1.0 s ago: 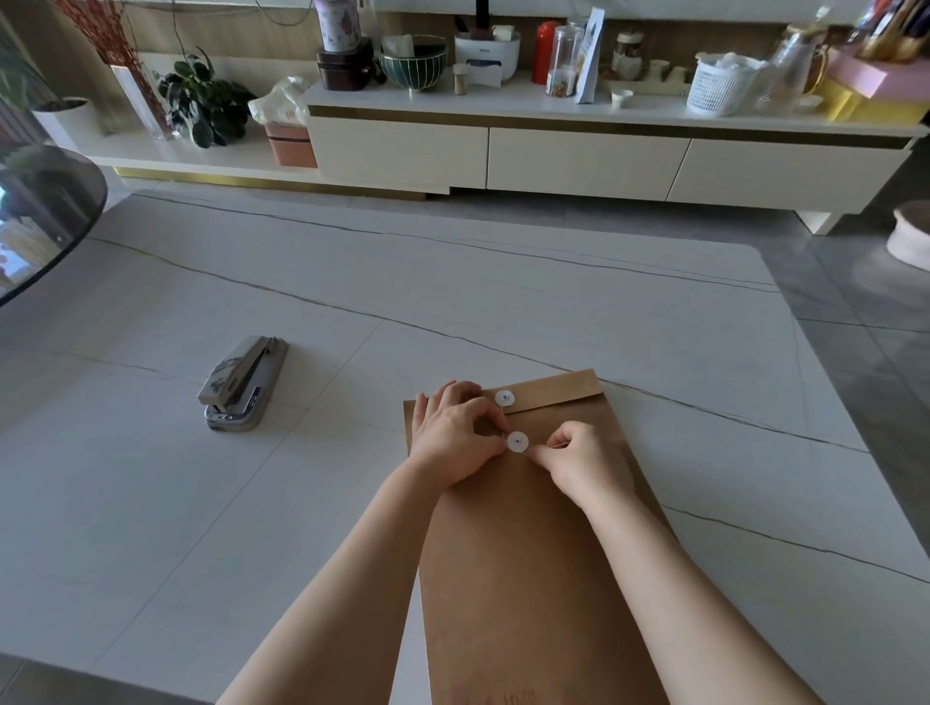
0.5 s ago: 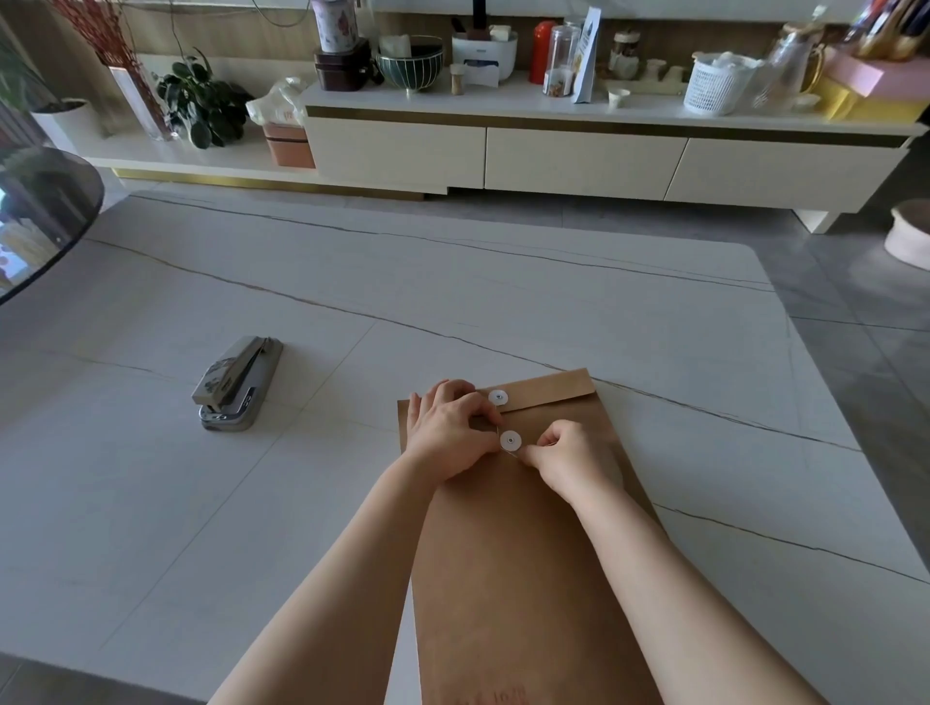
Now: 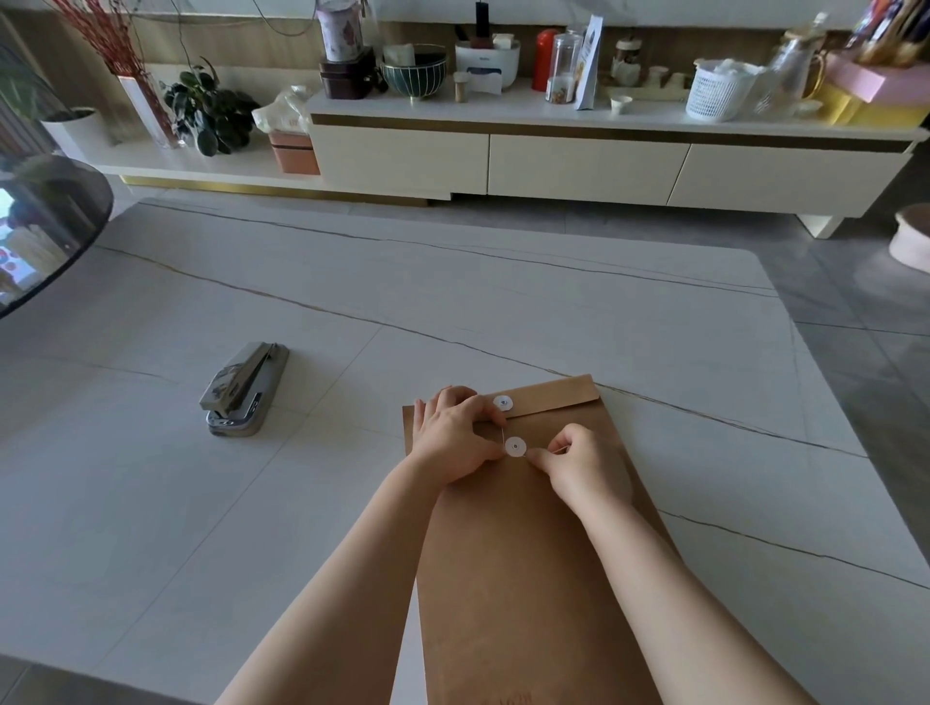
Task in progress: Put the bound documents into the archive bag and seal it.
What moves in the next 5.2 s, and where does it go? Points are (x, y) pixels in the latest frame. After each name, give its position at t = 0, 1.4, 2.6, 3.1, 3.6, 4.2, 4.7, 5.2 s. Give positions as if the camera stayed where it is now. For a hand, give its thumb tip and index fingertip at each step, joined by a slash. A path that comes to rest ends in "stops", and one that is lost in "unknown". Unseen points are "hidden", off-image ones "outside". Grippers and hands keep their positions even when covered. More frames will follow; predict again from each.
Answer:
left hand: (502, 443)/(506, 417) (501, 426)/(514, 393) (500, 435)/(500, 431) (507, 438)/(497, 433) (481, 466)/(482, 426) (472, 467)/(479, 411) (471, 462)/(511, 433) (473, 462)/(510, 441)
right hand: (528, 444)/(548, 452) (535, 439)/(537, 447) (526, 459)/(539, 469) (543, 434)/(552, 443) (495, 424)/(522, 428) (483, 417)/(494, 426) (502, 477)/(504, 490) (535, 446)/(541, 453)

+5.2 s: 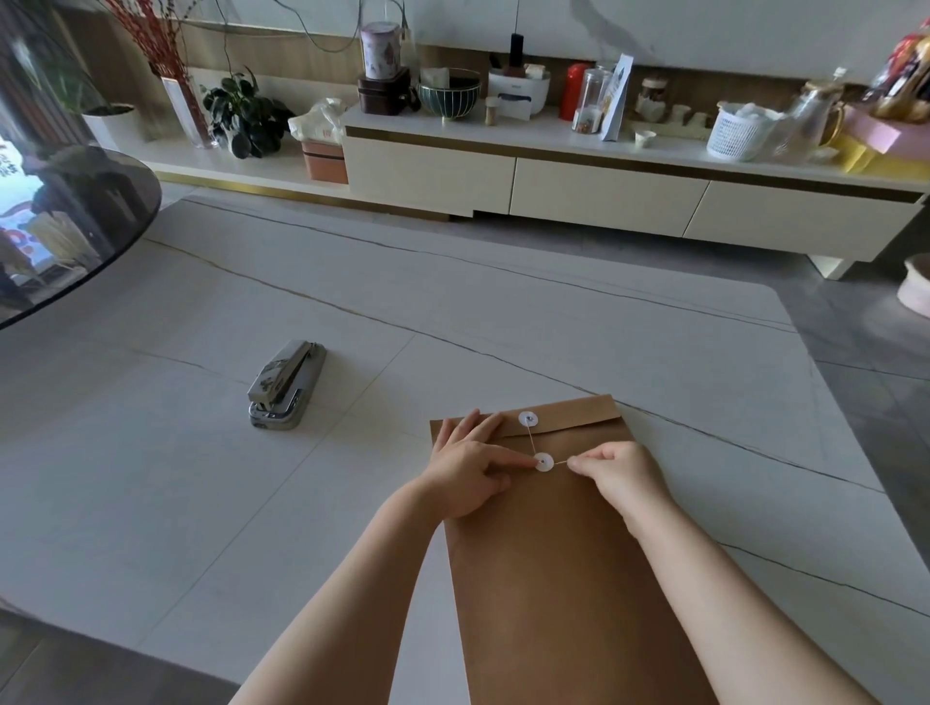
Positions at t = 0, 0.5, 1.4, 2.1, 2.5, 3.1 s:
brown paper archive envelope: (561, 552) (563, 551) (628, 620) (583, 578) (490, 614) (426, 405)
left hand: (505, 470)/(542, 452) (477, 475)/(487, 401) (511, 547)/(511, 557) (351, 570)/(281, 499) (287, 588)/(226, 557) (339, 411)/(318, 386)
right hand: (565, 459)/(571, 466) (532, 448)/(525, 451) (557, 612)/(553, 536) (746, 592)/(719, 447) (575, 571)/(582, 468) (482, 414)/(507, 381)

